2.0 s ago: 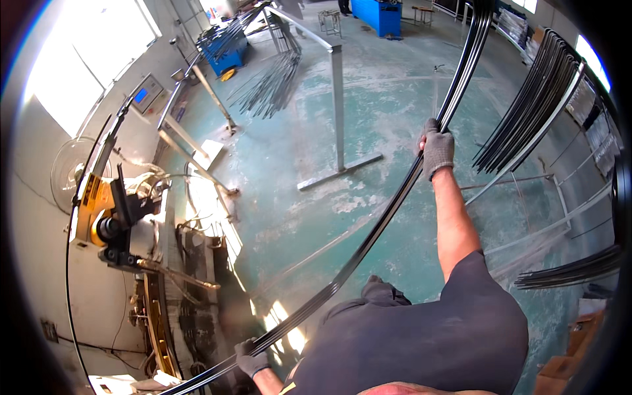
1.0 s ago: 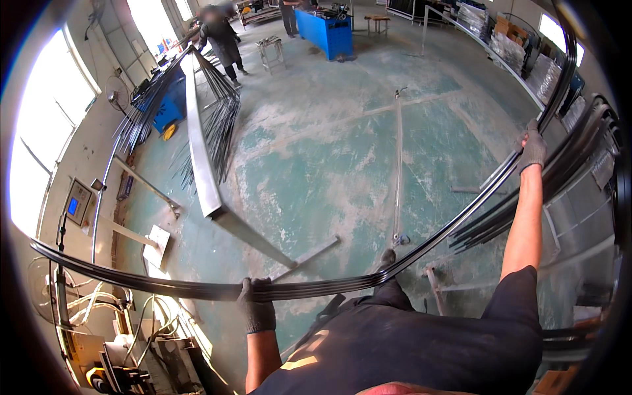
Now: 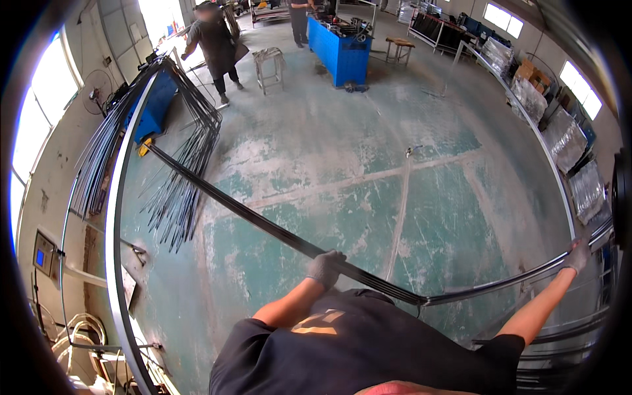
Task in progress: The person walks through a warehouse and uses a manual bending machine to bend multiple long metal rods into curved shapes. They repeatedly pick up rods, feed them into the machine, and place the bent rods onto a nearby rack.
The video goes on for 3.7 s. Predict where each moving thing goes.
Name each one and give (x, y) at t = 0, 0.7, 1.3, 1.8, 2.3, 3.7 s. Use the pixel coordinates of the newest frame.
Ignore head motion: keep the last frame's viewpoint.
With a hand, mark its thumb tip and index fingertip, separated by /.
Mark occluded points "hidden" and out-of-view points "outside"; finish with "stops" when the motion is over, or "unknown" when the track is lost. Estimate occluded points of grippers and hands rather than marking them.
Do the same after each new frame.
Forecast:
bundle of bent dark metal rods: (474, 291) (383, 107) (261, 70) (199, 78) (186, 100) hidden
left hand: (334, 250)/(336, 252) (265, 175)/(267, 175) (210, 177)/(211, 175) (190, 172)/(190, 174) (193, 145)/(193, 150) (268, 213)/(270, 217)
right hand: (589, 230)/(581, 242) (420, 33)/(423, 46) (247, 19)/(251, 26) (185, 61)/(187, 63) (182, 100)/(185, 100) (211, 181)/(213, 178)

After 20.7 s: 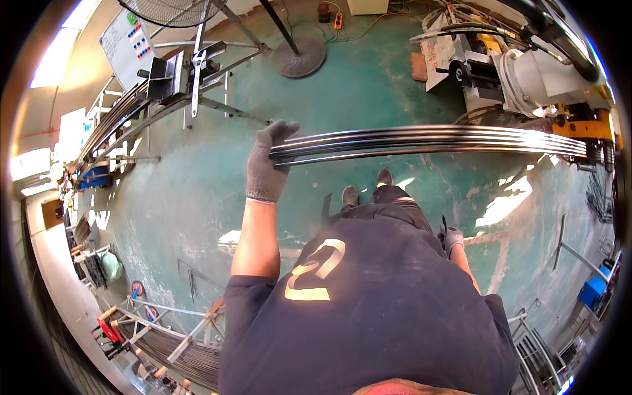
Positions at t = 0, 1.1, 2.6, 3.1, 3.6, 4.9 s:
bundle of straight metal rods: (444, 139) (479, 126) (507, 45) (507, 45) (507, 45) hidden
left hand: (259, 130)/(285, 124) (268, 123)/(298, 124) (538, 201)/(536, 201) (563, 195)/(561, 194) (595, 205)/(593, 205) unknown
right hand: (442, 225)/(441, 228) (460, 232)/(456, 232) (512, 285)/(512, 284) (519, 265)/(516, 266) (588, 234)/(586, 234) unknown

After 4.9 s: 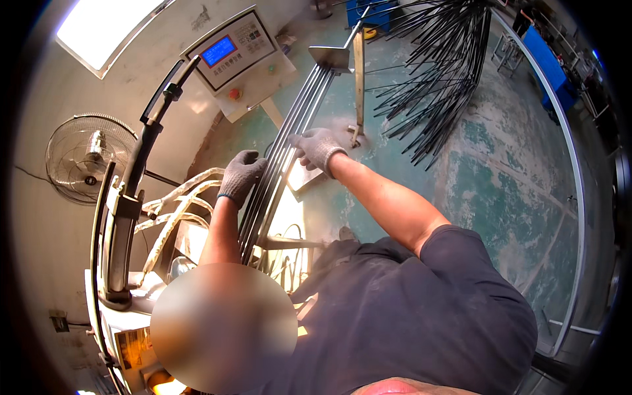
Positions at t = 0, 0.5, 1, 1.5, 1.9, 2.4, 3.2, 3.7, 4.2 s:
bundle of straight metal rods: (261, 202) (278, 168) (284, 150) (289, 138) (293, 129) (296, 125) (292, 130) stops
left hand: (264, 160)/(258, 156) (287, 148)/(287, 150) (295, 132)/(296, 137) (301, 114)/(304, 119) (306, 105)/(308, 113) (310, 99)/(312, 104) (261, 112)/(257, 115) (327, 300)/(324, 297) (337, 381)/(338, 377)
right hand: (291, 138)/(298, 147) (296, 119)/(303, 128) (300, 113)/(310, 119) (311, 89)/(316, 98) (314, 86)/(319, 94) (315, 88)/(319, 94) (339, 125)/(344, 130) (335, 214)/(339, 211) (345, 267)/(349, 261)

